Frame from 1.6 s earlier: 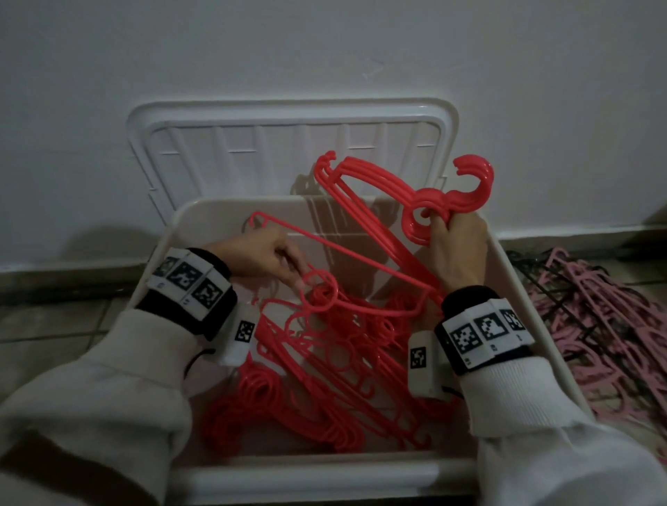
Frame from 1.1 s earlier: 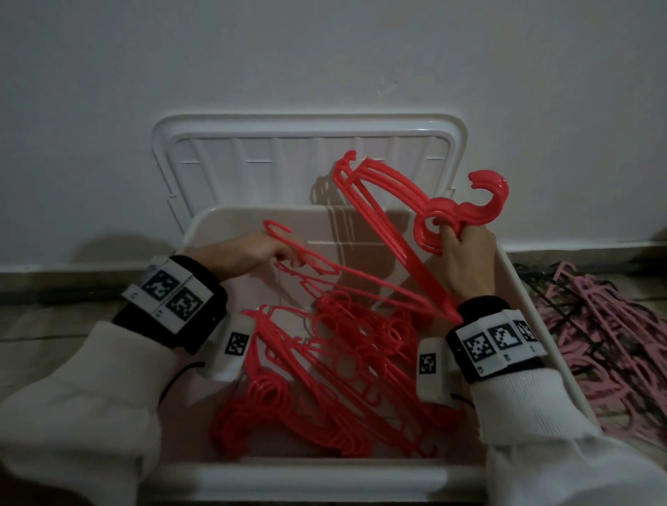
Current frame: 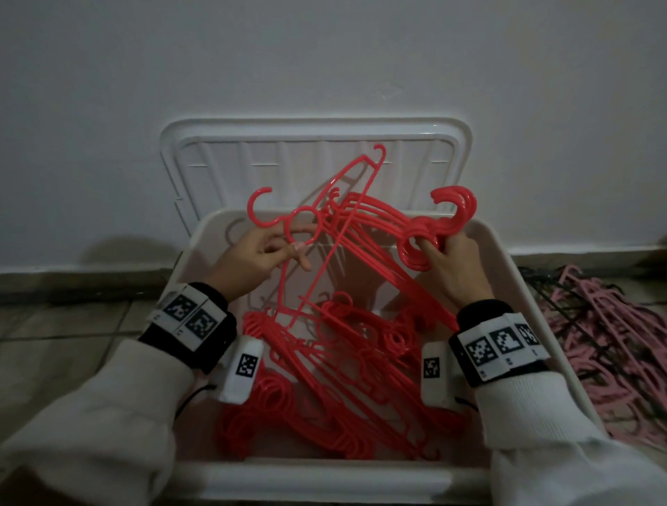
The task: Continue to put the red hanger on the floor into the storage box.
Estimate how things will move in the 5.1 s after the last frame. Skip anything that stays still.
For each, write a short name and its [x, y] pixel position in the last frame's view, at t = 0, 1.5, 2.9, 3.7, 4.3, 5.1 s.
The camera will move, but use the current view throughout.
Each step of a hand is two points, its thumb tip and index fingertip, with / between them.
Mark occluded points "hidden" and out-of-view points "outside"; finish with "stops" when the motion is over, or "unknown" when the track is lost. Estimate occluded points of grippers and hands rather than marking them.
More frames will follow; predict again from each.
bunch of red hangers: [406, 238] [369, 244] [387, 249] [391, 247] [386, 249] [386, 250]
red plastic hanger: [321, 232] [361, 253] hidden hidden hidden hidden
red plastic hanger: hidden hidden [360, 327] [344, 304] [348, 309] [351, 308]
left hand: [308, 242]/[318, 225] [397, 267]/[390, 279] [350, 307]/[348, 310] [310, 255]/[290, 268] [347, 370]/[357, 344] [355, 347]/[366, 321]
right hand: [418, 232]/[413, 241] [384, 257]/[383, 262] [402, 241]/[402, 251] [406, 236]/[408, 251] [401, 237]/[406, 251] [400, 238]/[407, 257]

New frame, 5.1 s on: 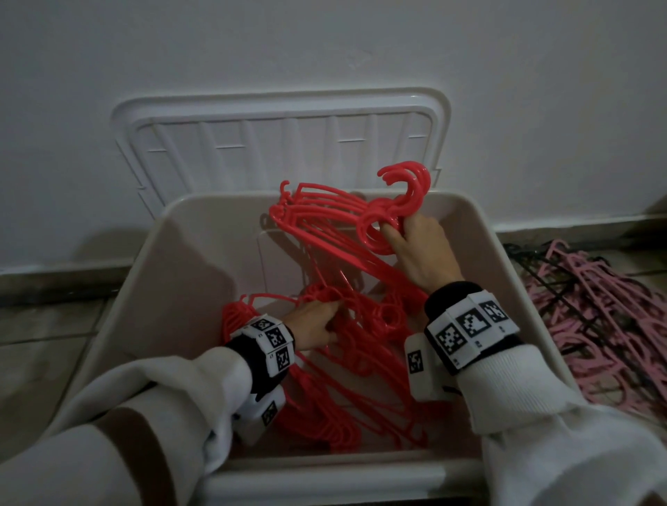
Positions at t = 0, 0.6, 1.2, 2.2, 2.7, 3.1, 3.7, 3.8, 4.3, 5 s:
bunch of red hangers: [363, 232] [364, 232] [364, 232] [364, 229] [365, 230] [362, 232] [369, 225] [361, 233] [348, 250] [351, 263]
red plastic hanger: [333, 294] [337, 299] [343, 301] [341, 291] [345, 303] [347, 302] [340, 261] [342, 258] [339, 261] hidden
left hand: [338, 334]/[350, 307] [346, 345]/[344, 330] [336, 324]/[336, 319] [325, 286]/[319, 284] [333, 299]/[328, 297] [346, 301]/[341, 299] [341, 241]/[345, 233] [344, 238]/[347, 229] [352, 231]/[340, 226] [314, 261]/[337, 239]
right hand: [376, 219]/[386, 238] [376, 219]/[385, 234] [375, 217]/[383, 233] [380, 217]/[388, 235] [379, 217]/[387, 235] [378, 220]/[388, 236] [369, 216]/[378, 221] [360, 223]/[370, 230] [346, 246]/[348, 248] [358, 247]/[369, 264]

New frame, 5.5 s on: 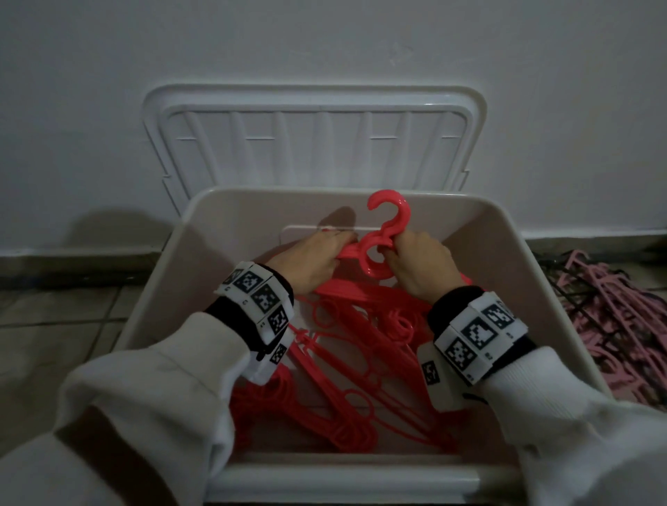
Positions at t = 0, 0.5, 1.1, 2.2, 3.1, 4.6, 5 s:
bunch of red hangers: [372, 264] [386, 248] [383, 252] [390, 245] [379, 261] stops
red plastic hanger: [371, 381] [371, 381] [368, 382] [371, 265] [377, 270] hidden hidden
left hand: [337, 265]/[358, 238] [337, 357]/[354, 353] [319, 376]/[327, 372] [340, 245]/[346, 237] [354, 265]/[359, 217] [345, 355]/[346, 340] [346, 339]/[346, 339]
right hand: [382, 243]/[387, 245] [406, 228]/[410, 236] [399, 230]/[403, 239] [392, 230]/[397, 242] [383, 246]/[377, 247] [396, 240]/[400, 248] [395, 239]/[397, 248]

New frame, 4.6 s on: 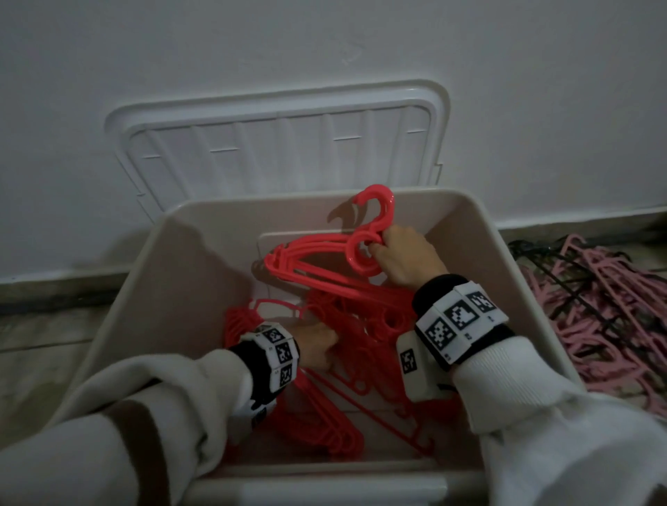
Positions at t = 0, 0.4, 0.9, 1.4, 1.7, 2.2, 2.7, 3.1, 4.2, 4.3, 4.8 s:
bunch of red hangers: [356, 261] [356, 261] [358, 260] [355, 240] [351, 259] [347, 261] [348, 259] [351, 262] [353, 215] [353, 201] [356, 200]
red plastic hanger: [356, 386] [351, 384] [346, 370] [340, 300] [332, 277] [329, 274] hidden hidden hidden hidden hidden
red plastic hanger: hidden hidden hidden [356, 362] [356, 362] [356, 362] [356, 362] [357, 361] [349, 326] [350, 313] [346, 326]
left hand: [330, 359]/[333, 344] [330, 343]/[332, 343] [326, 330]/[329, 328] [342, 297]/[339, 299] [341, 260]/[333, 252] [343, 252]/[332, 224] [337, 289]/[319, 301] [338, 340]/[327, 334] [345, 302]/[352, 290] [338, 300]/[337, 296] [341, 300]/[348, 295]
right hand: [367, 240]/[374, 247] [366, 239]/[370, 248] [365, 238]/[373, 245] [363, 225]/[369, 232] [337, 248]/[351, 243] [340, 262]/[342, 258] [352, 245]/[367, 250] [356, 244]/[373, 248] [355, 201]/[373, 216] [359, 194]/[378, 210] [367, 187]/[382, 214]

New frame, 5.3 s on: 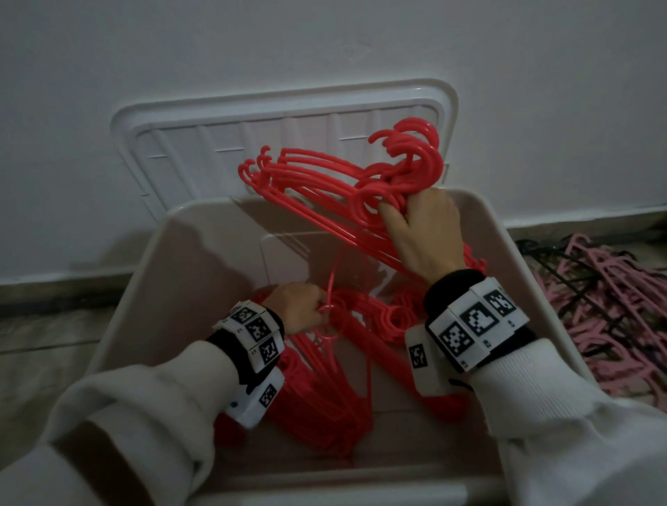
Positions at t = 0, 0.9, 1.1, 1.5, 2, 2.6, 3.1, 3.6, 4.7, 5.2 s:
bunch of red hangers: [363, 203] [336, 267] [334, 272] [329, 267] [327, 268] [325, 279] [326, 284] [329, 288] [355, 243] [355, 244]
red plastic hanger: [346, 327] [344, 328] [345, 333] [340, 331] [337, 331] [333, 336] [332, 336] [335, 341] [350, 339] [355, 355]
left hand: [330, 309]/[325, 309] [316, 325]/[336, 329] [321, 330]/[338, 333] [292, 347]/[324, 340] [303, 354]/[303, 343] [298, 352]/[308, 343] [303, 336]/[301, 335] [305, 363]/[301, 361] [294, 343]/[302, 336] [332, 390]/[331, 365]
right hand: [379, 193]/[382, 212] [363, 261]/[360, 270] [361, 271]/[359, 278] [358, 268]/[359, 274] [354, 265]/[361, 273] [352, 275]/[355, 285] [352, 278]/[357, 286] [352, 279]/[351, 287] [385, 260]/[385, 280] [379, 264]/[384, 293]

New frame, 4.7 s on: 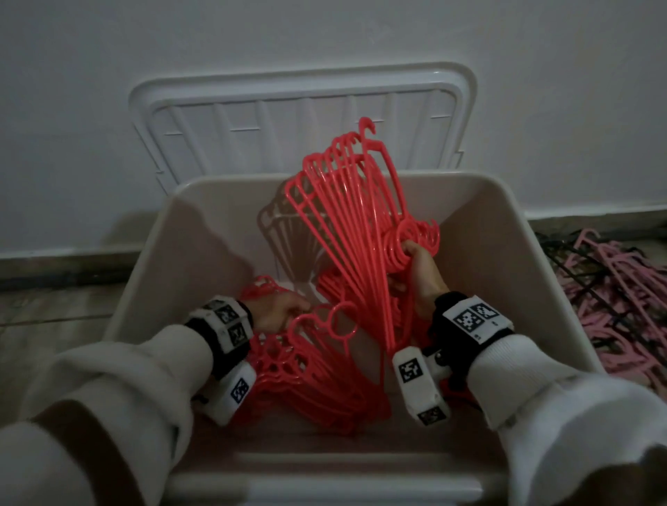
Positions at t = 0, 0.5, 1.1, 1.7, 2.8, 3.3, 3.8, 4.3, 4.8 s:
bunch of red hangers: [367, 227] [367, 228] [388, 207] [380, 184] [343, 278] [353, 266] [359, 257] [355, 221] [364, 222]
red plastic hanger: [356, 322] [361, 338] [365, 302] [340, 252] [327, 263] [335, 248] [342, 237] hidden hidden
left hand: [302, 324]/[310, 318] [338, 369]/[337, 347] [321, 347]/[333, 326] [323, 256]/[332, 267] [307, 256]/[315, 264] [313, 254]/[334, 236] [266, 190]/[279, 209] [267, 227]/[261, 240] [319, 321]/[329, 318]
right hand: [395, 246]/[395, 264] [389, 249]/[395, 276] [411, 224]/[400, 236] [420, 194]/[404, 203] [352, 252]/[348, 251] [368, 241]/[364, 240] [376, 234]/[384, 233] [384, 227]/[370, 229] [387, 227]/[374, 222]

